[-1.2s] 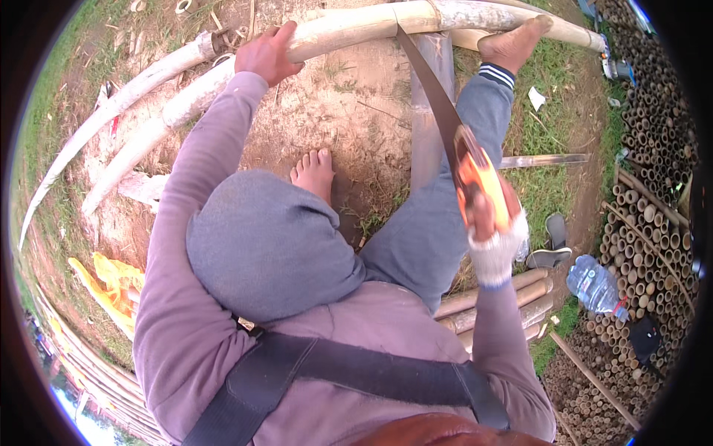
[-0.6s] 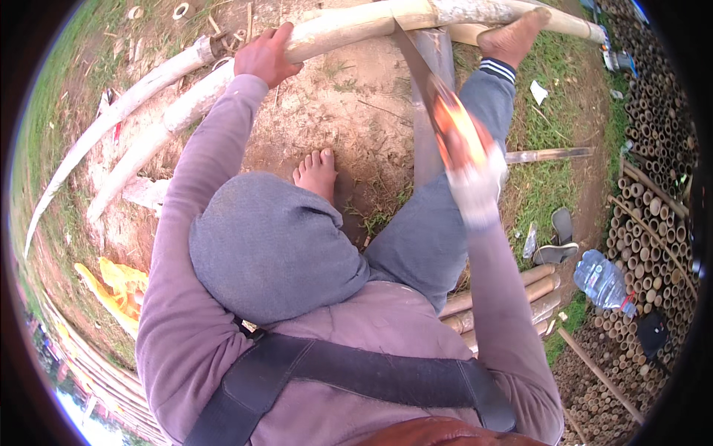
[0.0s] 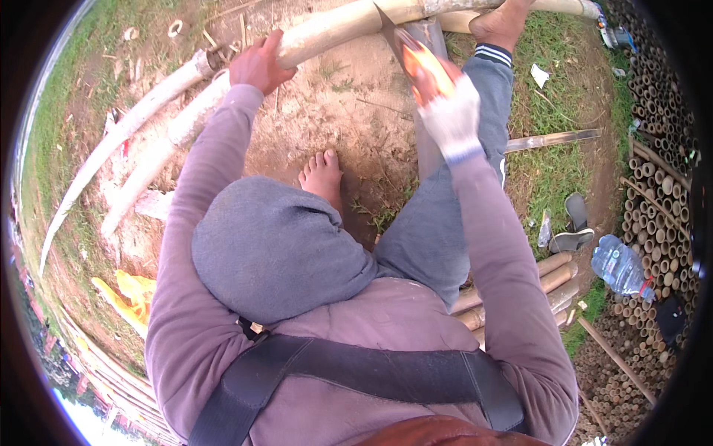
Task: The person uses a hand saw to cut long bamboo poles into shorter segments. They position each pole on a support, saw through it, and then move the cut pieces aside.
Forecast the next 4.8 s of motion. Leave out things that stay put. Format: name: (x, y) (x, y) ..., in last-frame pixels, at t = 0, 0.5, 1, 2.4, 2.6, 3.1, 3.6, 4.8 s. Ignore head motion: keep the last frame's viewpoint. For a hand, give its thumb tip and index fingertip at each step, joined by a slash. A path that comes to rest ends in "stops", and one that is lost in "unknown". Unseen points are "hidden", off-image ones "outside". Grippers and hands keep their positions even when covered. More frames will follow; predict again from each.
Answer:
hand saw with orange handle: (410, 56) (408, 50) (405, 44) (407, 26) (433, 78) (470, 108) (511, 192) (512, 192)
long pale bamboo pole: (223, 87) (220, 88) (220, 90) (214, 85) (208, 90) (215, 109) (280, 101) hidden
short bamboo segment: (462, 3) (462, 3) (462, 3) (462, 3) (462, 3) (462, 3) (522, 11) (518, 360)
left hand: (289, 70)/(276, 37) (290, 70)/(277, 39) (288, 71)/(275, 41) (280, 66)/(266, 27) (276, 64)/(261, 27) (284, 99)/(270, 60) (386, 23)/outside (332, 73)/(345, 35)
right hand: (422, 82)/(433, 68) (432, 75)/(434, 66) (417, 73)/(426, 63) (424, 72)/(433, 60) (442, 114)/(449, 91) (500, 179)/(509, 152) (499, 200)/(501, 203) (496, 343)/(505, 352)

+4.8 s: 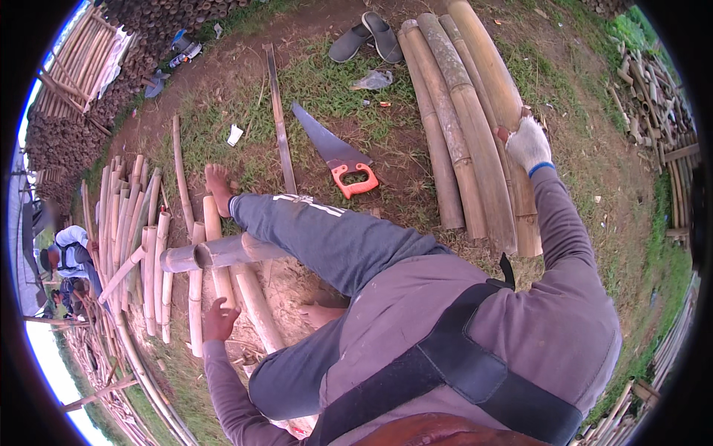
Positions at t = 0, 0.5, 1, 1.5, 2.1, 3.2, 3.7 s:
long pale bamboo pole: hidden (286, 345) (253, 336) (234, 302) (234, 302) (226, 307) (130, 348)
short bamboo segment: (505, 100) (477, 102) (336, 150) (336, 150) hidden hidden hidden
left hand: (241, 310)/(224, 298) (298, 355)/(271, 352) (258, 341)/(235, 343) (206, 342)/(196, 350) (302, 328)/(296, 329) (252, 320)/(238, 327) (176, 374)/(167, 384)
right hand: (499, 127)/(517, 106) (480, 109)/(488, 84) (284, 218)/(266, 206) (289, 203)/(282, 189) (284, 199)/(279, 186) (286, 307)/(271, 302) (233, 311)/(199, 297)

